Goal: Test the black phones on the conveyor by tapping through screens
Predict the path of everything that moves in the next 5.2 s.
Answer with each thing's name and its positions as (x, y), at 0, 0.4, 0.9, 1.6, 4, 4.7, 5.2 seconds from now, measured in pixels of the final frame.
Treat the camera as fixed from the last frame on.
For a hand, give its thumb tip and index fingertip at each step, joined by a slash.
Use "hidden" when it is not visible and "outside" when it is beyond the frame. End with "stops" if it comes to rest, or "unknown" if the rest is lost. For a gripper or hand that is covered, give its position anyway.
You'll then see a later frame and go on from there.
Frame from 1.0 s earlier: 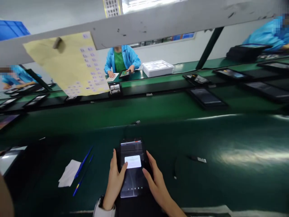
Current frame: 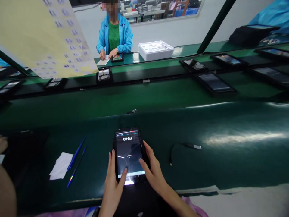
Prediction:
black tablet phone: (129, 157) (129, 157) (129, 157) (130, 157) (126, 154) (123, 163) (122, 163)
right hand: (141, 158)/(144, 142) (141, 159)/(145, 142) (141, 159)/(144, 143) (142, 159)/(144, 143) (143, 169)/(149, 140) unknown

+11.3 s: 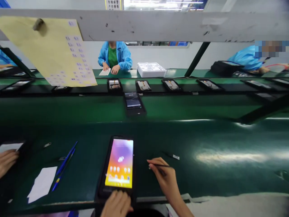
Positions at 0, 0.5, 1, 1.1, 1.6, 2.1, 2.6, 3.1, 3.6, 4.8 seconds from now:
black tablet phone: (120, 164) (124, 186) (124, 181) (124, 179) (125, 181) (125, 179) (128, 176) stops
short black cable with ringed USB drive: (160, 165) (144, 141) (139, 140) (134, 135) (137, 133) stops
left hand: (123, 191)/(128, 192) (131, 190)/(115, 172) unknown
right hand: (149, 162)/(145, 163) (135, 142)/(134, 144) (133, 139)/(133, 141) (128, 137)/(129, 139) (118, 138)/(121, 141) (117, 139)/(120, 141) (140, 151)/(141, 145) (152, 154)/(149, 150) (153, 156)/(153, 161) (142, 165)/(141, 154)

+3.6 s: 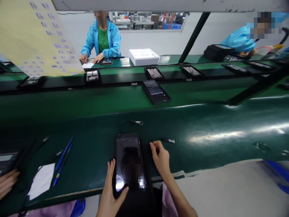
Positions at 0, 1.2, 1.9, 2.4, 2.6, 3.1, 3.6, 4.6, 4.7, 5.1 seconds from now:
left hand: (123, 179)/(113, 161) (121, 179)/(110, 159) (124, 177)/(111, 156) (114, 164)/(112, 151) (114, 168)/(114, 155) stops
right hand: (151, 143)/(151, 147) (141, 152)/(139, 142) (140, 156)/(141, 145) (140, 158)/(137, 148) (133, 166)/(126, 156) (152, 165)/(146, 157) (145, 189)/(146, 197) (149, 168)/(146, 166) (149, 173)/(146, 172) (145, 189)/(146, 191)

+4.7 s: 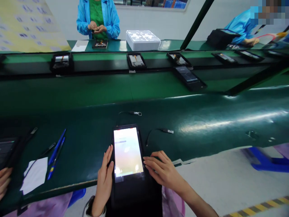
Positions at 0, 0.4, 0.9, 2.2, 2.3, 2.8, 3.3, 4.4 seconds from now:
clear protective screen film: hidden hidden hidden hidden hidden hidden (128, 152) (128, 133)
right hand: (149, 164)/(145, 164) (144, 178)/(145, 180) (144, 173)/(144, 175) (144, 178)/(144, 179) (144, 177)/(144, 179) (143, 172)/(144, 175) (139, 155)/(140, 157) (136, 121)/(136, 124)

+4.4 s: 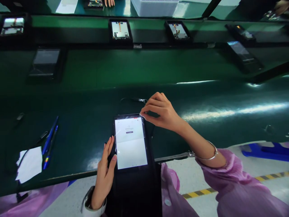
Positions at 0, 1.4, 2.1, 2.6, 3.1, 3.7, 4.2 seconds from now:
clear protective screen film: (131, 124) (135, 101) (136, 96) (136, 100) (130, 143) hidden hidden
left hand: (114, 153)/(111, 138) (113, 153)/(111, 139) (114, 153)/(110, 138) (114, 153)/(110, 139) (115, 153)/(111, 138) (106, 153)/(105, 140) (105, 151)/(107, 140)
right hand: (141, 111)/(142, 114) (153, 81)/(153, 86) (160, 74)/(158, 79) (161, 92)/(161, 98) (142, 176)/(138, 173) (150, 171)/(143, 170) (148, 136)/(144, 125)

